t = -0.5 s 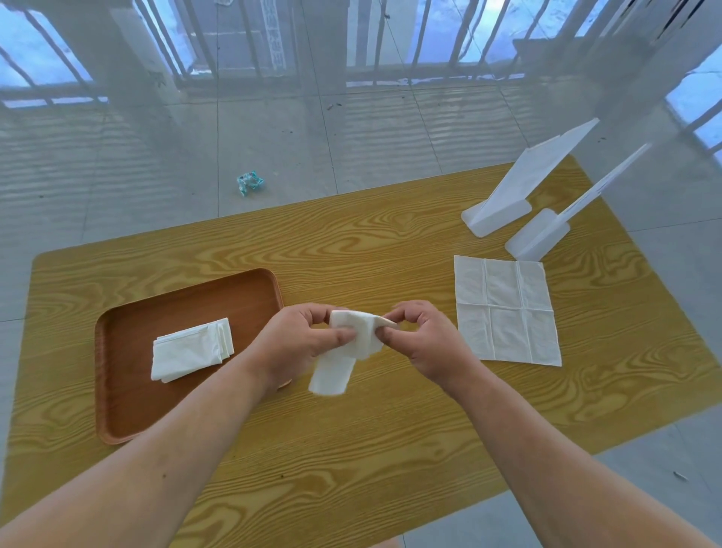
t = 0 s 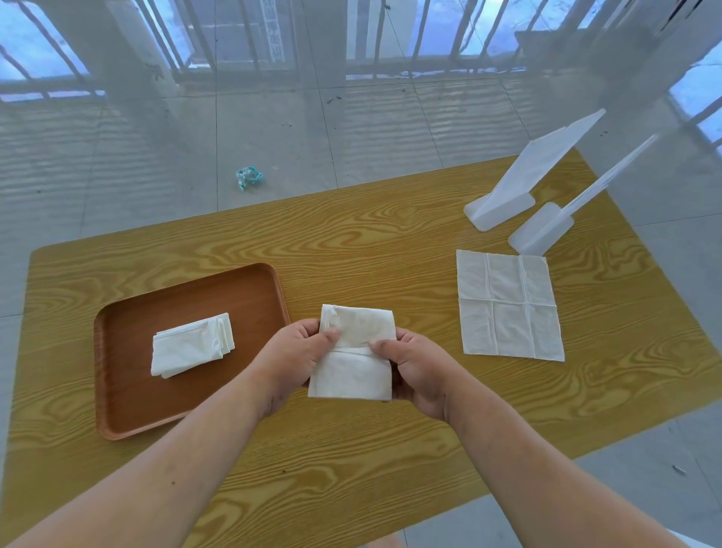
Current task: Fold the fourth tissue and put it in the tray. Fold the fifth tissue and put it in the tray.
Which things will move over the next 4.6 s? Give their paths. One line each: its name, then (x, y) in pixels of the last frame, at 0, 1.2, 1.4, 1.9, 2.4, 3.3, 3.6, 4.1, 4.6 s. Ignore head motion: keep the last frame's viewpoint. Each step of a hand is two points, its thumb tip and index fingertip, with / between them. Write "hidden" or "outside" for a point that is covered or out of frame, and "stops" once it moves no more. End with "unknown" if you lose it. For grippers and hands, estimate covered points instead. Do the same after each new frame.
white paper tissue: (353, 353) (200, 345) stops
white paper tissue: (509, 305) (509, 305) (509, 305) (509, 305) (509, 305) (394, 350) (391, 358) (381, 376) (379, 379)
left hand: (341, 329)/(349, 335) (172, 351)/(129, 312) (186, 389)/(172, 334) (209, 385)/(195, 336) (376, 373)/(367, 320) (375, 384)/(364, 359) (384, 375)/(365, 342) (371, 391)/(361, 348) (355, 371)/(353, 365)
right hand: (370, 345)/(360, 342) (214, 331)/(226, 285) (194, 378)/(188, 321) (202, 388)/(205, 329) (426, 343)/(460, 305) (428, 388)/(426, 389) (421, 394)/(413, 374) (421, 389)/(410, 376) (420, 377)/(418, 379)

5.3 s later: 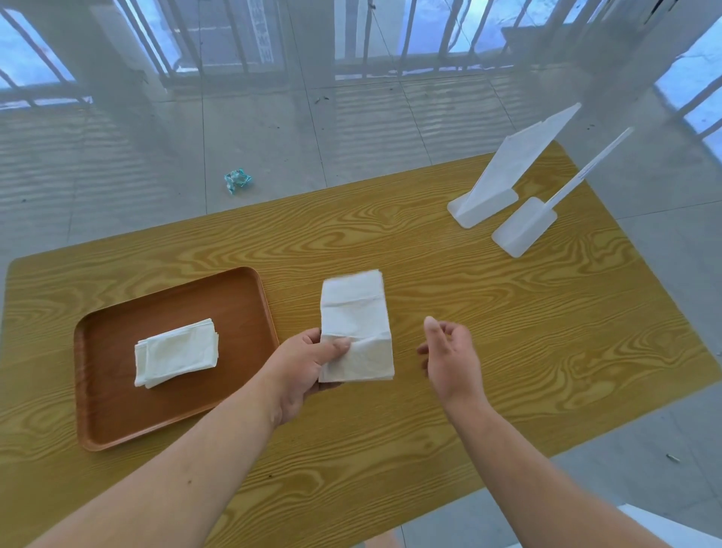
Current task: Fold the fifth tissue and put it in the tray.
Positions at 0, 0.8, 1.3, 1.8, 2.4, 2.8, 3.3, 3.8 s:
white paper tissue: (357, 327) (348, 337) (351, 349) (345, 348) (309, 353) (208, 355) (167, 354) (167, 354)
left hand: (350, 345)/(350, 338) (338, 364)/(323, 320) (334, 354)/(331, 353) (334, 336)/(343, 333) (287, 352)/(279, 321) (180, 349)/(172, 361) (167, 392)/(157, 339) (167, 396)/(166, 348)
right hand: (429, 317)/(431, 327) (369, 357)/(374, 315) (367, 358)/(363, 354) (363, 335)/(354, 330) (324, 344)/(324, 323) (235, 344)/(237, 352) (173, 380)/(176, 329) (176, 396)/(180, 347)

